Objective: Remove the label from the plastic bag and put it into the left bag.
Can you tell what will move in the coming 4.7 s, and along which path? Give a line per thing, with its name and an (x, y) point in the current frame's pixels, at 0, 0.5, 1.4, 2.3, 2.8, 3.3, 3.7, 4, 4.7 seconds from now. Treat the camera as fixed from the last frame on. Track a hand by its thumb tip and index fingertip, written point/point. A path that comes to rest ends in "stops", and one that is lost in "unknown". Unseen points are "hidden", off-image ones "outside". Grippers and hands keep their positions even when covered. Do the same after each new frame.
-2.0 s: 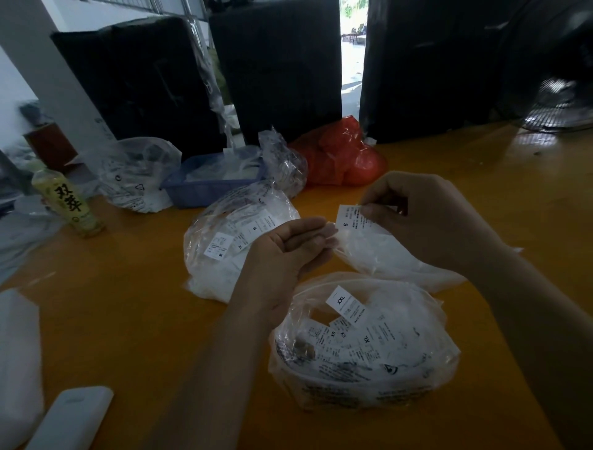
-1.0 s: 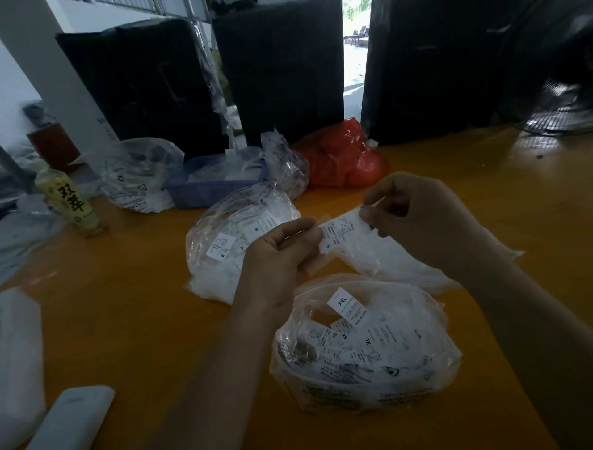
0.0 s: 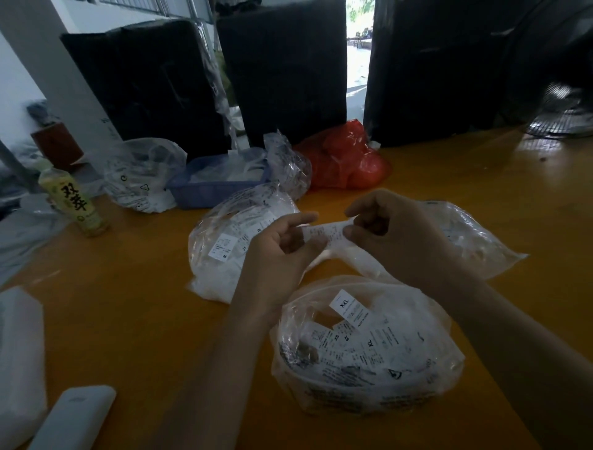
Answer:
white size label XXL: (349, 308) (349, 308) (349, 308) (349, 308) (343, 304) (355, 273) (367, 239) (370, 235) (376, 226)
small clear plastic sleeve: hidden hidden hidden (341, 245) (324, 228) (326, 244) (333, 241) (325, 231) (324, 231)
left hand: (325, 234)/(318, 213) (241, 253)/(246, 244) (264, 239)/(278, 220) (346, 238)/(341, 234) (321, 235)/(315, 228) (331, 246)/(323, 233) (337, 249)/(332, 241) (325, 234)/(329, 229) (325, 237)/(324, 231)
right hand: (344, 229)/(347, 214) (409, 259)/(408, 254) (421, 240)/(433, 257) (347, 240)/(352, 246) (344, 311)/(357, 303) (364, 222)/(351, 229) (342, 241)/(343, 246) (342, 239)/(347, 247) (355, 231)/(352, 223)

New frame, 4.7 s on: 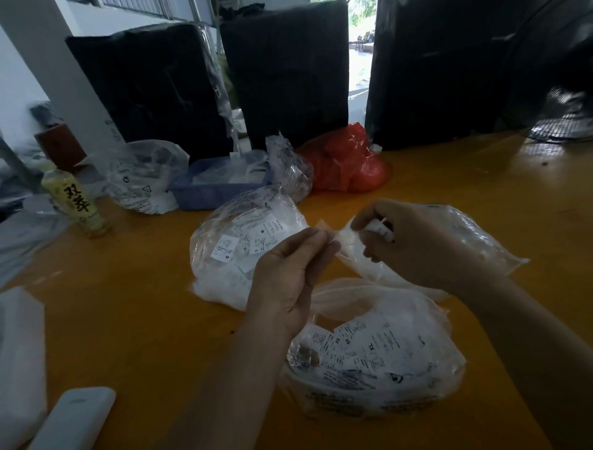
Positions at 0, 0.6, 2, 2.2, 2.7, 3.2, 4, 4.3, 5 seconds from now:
white size label XXL: (378, 229) (361, 216) (323, 250) (321, 239) hidden hidden hidden hidden hidden
left hand: (327, 240)/(326, 234) (324, 236)/(324, 230) (324, 229)/(324, 225) (320, 238)/(315, 217) (251, 250)/(252, 243) (270, 221)/(279, 213) (335, 237)/(329, 234) (323, 244)/(319, 235) (322, 236)/(326, 231)
right hand: (356, 235)/(353, 226) (363, 216)/(360, 213) (334, 240)/(334, 227) (345, 228)/(346, 220) (411, 262)/(404, 263) (388, 223)/(393, 238) (350, 228)/(357, 241) (379, 343)/(377, 320) (377, 239)/(371, 231)

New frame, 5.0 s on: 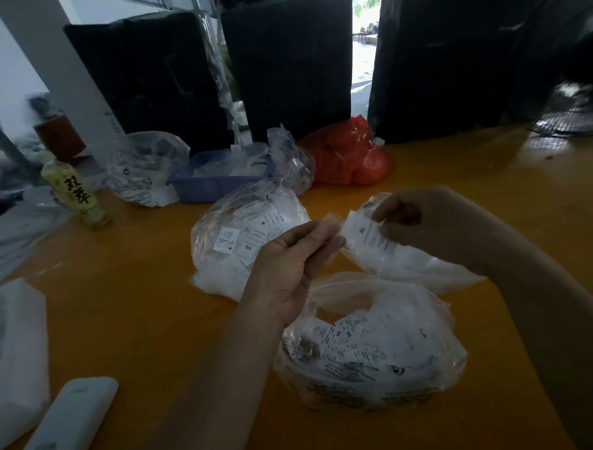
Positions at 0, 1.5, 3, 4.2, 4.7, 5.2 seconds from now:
white size label XL: (367, 233) (367, 237) (333, 241) hidden hidden hidden
small clear plastic sleeve: (332, 228) (339, 236) (331, 241) hidden hidden hidden
left hand: (324, 228)/(329, 223) (339, 231)/(336, 225) (332, 230)/(329, 222) (261, 239)/(259, 233) (284, 213)/(294, 211) (350, 234)/(356, 231)
right hand: (380, 231)/(374, 223) (378, 224)/(370, 222) (349, 223)/(346, 225) (404, 261)/(408, 254) (409, 238)/(422, 253) (367, 238)/(370, 254)

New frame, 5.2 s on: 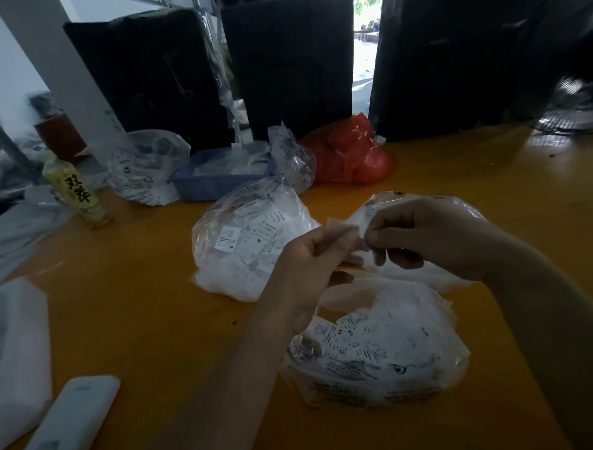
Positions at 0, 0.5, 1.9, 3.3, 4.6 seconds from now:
white printed size label: hidden hidden (370, 247) (364, 213) (362, 235)
small clear plastic sleeve: (344, 233) (337, 220) (328, 232) (349, 235) (345, 236)
left hand: (352, 232)/(358, 229) (349, 226)/(347, 220) (322, 225)/(326, 223) (351, 234)/(349, 223) (343, 237)/(345, 226)
right hand: (369, 237)/(372, 252) (358, 218)/(363, 235) (373, 234)/(373, 235) (372, 202)/(365, 196) (365, 221)/(355, 219)

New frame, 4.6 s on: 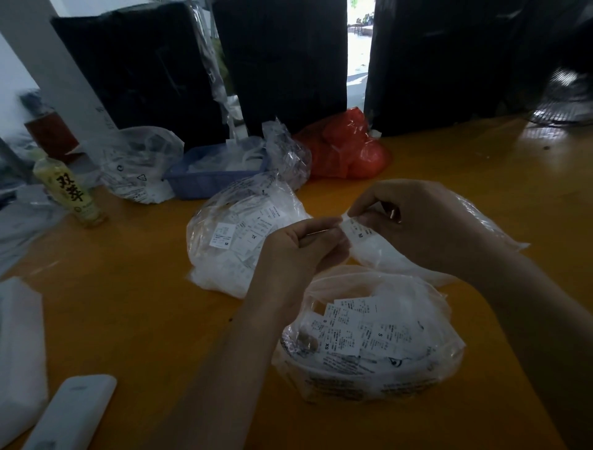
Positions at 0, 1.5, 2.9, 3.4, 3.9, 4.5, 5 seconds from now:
white printed size label: (357, 229) (361, 238) (337, 239) hidden hidden hidden hidden
small clear plastic sleeve: hidden hidden hidden hidden hidden (352, 210) (346, 235)
left hand: (338, 232)/(339, 220) (336, 230)/(336, 224) (334, 232)/(326, 214) (245, 242)/(248, 231) (273, 221)/(284, 210) (355, 219)/(343, 209) (350, 230)/(354, 238)
right hand: (359, 215)/(349, 213) (364, 225)/(360, 221) (351, 221)/(346, 219) (412, 251)/(404, 250) (394, 252)/(394, 256) (372, 219)/(372, 233) (347, 227)/(348, 224)

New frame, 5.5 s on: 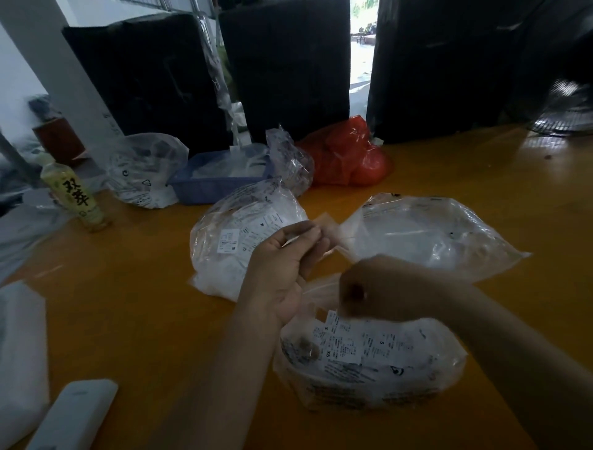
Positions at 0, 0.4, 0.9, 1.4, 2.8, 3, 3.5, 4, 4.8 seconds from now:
white printed size label: hidden (343, 310) (374, 200) (363, 222) (344, 243) (332, 237) (328, 229) hidden hidden
small clear plastic sleeve: (326, 229) (323, 238) (327, 232) (334, 229) (340, 241) (332, 236) (332, 224) hidden hidden
left hand: (320, 232)/(318, 225) (322, 231)/(319, 224) (323, 228)/(319, 221) (331, 227)/(330, 223) (338, 231)/(339, 227) (330, 225)/(328, 220) (334, 232)/(320, 212) (259, 245)/(258, 229) (302, 237)/(326, 232)
right hand: (336, 306)/(349, 308) (342, 312)/(349, 304) (375, 207)/(372, 202) (366, 220)/(361, 223) (344, 232)/(347, 218) (345, 225)/(349, 222) (353, 222)/(360, 217) (417, 253)/(411, 250) (420, 235)/(427, 251)

